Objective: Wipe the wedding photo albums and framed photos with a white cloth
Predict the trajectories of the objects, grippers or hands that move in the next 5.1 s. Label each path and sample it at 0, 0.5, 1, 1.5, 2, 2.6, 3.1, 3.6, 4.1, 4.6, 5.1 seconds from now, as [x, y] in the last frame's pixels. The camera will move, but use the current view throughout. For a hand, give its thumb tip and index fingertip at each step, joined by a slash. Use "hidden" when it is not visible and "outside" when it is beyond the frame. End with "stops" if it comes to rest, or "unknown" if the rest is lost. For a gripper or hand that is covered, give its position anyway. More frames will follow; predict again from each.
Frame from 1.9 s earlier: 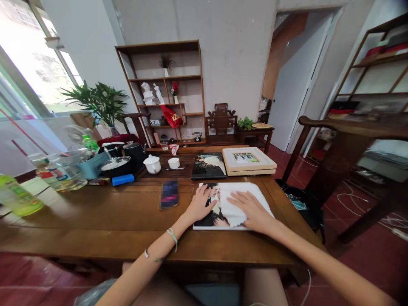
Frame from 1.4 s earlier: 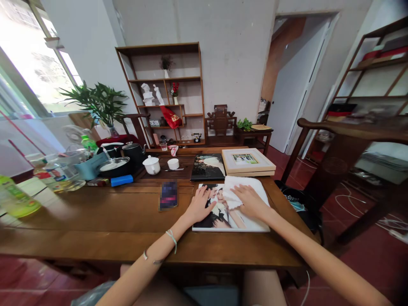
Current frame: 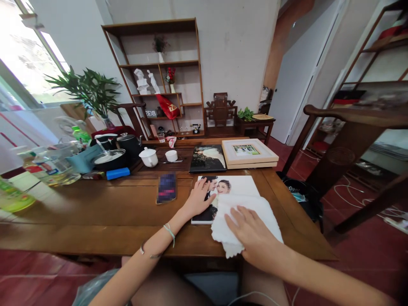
white cloth: [245, 223] [241, 179] [238, 218] [247, 183] [236, 205] [232, 181] [222, 216] [224, 175] [222, 174] [251, 201] [245, 186]
left hand: [215, 195]/[212, 183] [216, 195]/[212, 183] [212, 196]/[212, 183] [206, 192]/[211, 183] stops
right hand: [246, 243]/[225, 217] [239, 192]/[228, 176] [237, 244]/[219, 212] [243, 199]/[232, 181] [232, 227]/[218, 202] [225, 195]/[220, 178] [210, 237]/[205, 210] [214, 180]/[215, 180] [214, 179]/[214, 178] [245, 217]/[233, 202] [238, 201]/[229, 183]

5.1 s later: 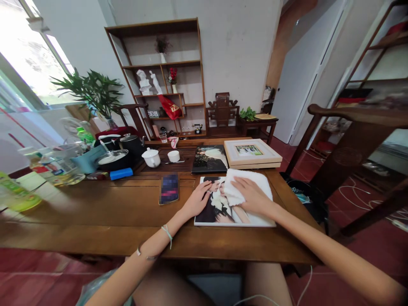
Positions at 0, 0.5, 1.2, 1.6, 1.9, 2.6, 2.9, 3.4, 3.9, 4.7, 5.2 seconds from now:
white cloth: [248, 187] [253, 220] [246, 178] [255, 212] [250, 204] [249, 190] [246, 214] [240, 178] [237, 202] [234, 223] [232, 194]
right hand: [241, 202]/[232, 183] [247, 241]/[230, 210] [241, 188]/[231, 176] [250, 228]/[234, 204] [248, 225]/[231, 201] [242, 205]/[232, 189] [246, 233]/[226, 210] [233, 190]/[226, 179] [234, 221]/[220, 203] [226, 247]/[214, 219] [219, 206]/[217, 192]

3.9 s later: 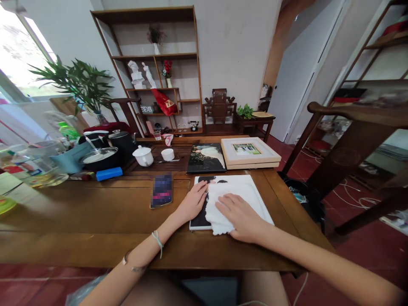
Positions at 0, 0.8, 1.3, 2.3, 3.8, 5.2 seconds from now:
white cloth: [235, 206] [232, 228] [229, 196] [217, 174] [230, 187] [239, 180]
right hand: [231, 226]/[216, 206] [223, 255]/[210, 225] [215, 210]/[214, 195] [208, 180]/[208, 179] [224, 201]/[213, 186] [232, 194]/[225, 186]

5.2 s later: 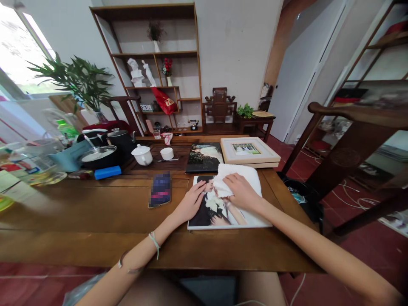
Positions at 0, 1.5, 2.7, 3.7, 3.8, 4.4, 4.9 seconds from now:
white cloth: [237, 180] [223, 219] [219, 219] [250, 201] [250, 195] [254, 208] [238, 181]
right hand: [230, 194]/[224, 185] [220, 244]/[205, 219] [203, 236]/[202, 221] [249, 222]/[231, 206] [247, 210]/[232, 196] [250, 219]/[237, 211] [231, 195]/[223, 186]

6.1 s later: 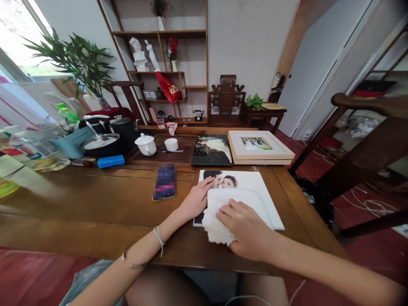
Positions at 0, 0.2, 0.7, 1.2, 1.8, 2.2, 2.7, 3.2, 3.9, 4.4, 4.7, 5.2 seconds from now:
white cloth: [237, 214] [243, 185] [216, 167] [238, 184] [234, 181] [231, 222] [234, 192] [239, 194] [240, 178] [244, 219] [241, 207] [246, 186]
right hand: [229, 234]/[221, 221] [232, 197]/[229, 193] [200, 171]/[207, 172] [230, 199]/[224, 190] [229, 198]/[218, 180] [215, 245]/[208, 212] [226, 212]/[217, 188] [234, 214]/[221, 192] [234, 191]/[221, 175] [243, 245]/[220, 218] [239, 233]/[217, 203] [241, 207]/[225, 185]

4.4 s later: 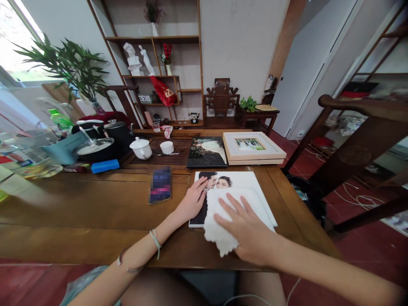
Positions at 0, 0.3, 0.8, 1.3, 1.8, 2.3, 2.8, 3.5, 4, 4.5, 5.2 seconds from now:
white cloth: [238, 218] [235, 207] [239, 186] [238, 199] [241, 187] [240, 198] [250, 188] [260, 188] [258, 243] [272, 217] [249, 176]
right hand: [237, 243]/[214, 217] [233, 232]/[212, 204] [235, 207]/[219, 185] [236, 224]/[217, 198] [236, 208]/[221, 186] [238, 221]/[219, 196] [242, 205]/[229, 185] [255, 207]/[238, 186] [266, 278]/[224, 234] [279, 246]/[245, 212] [247, 190]/[231, 175]

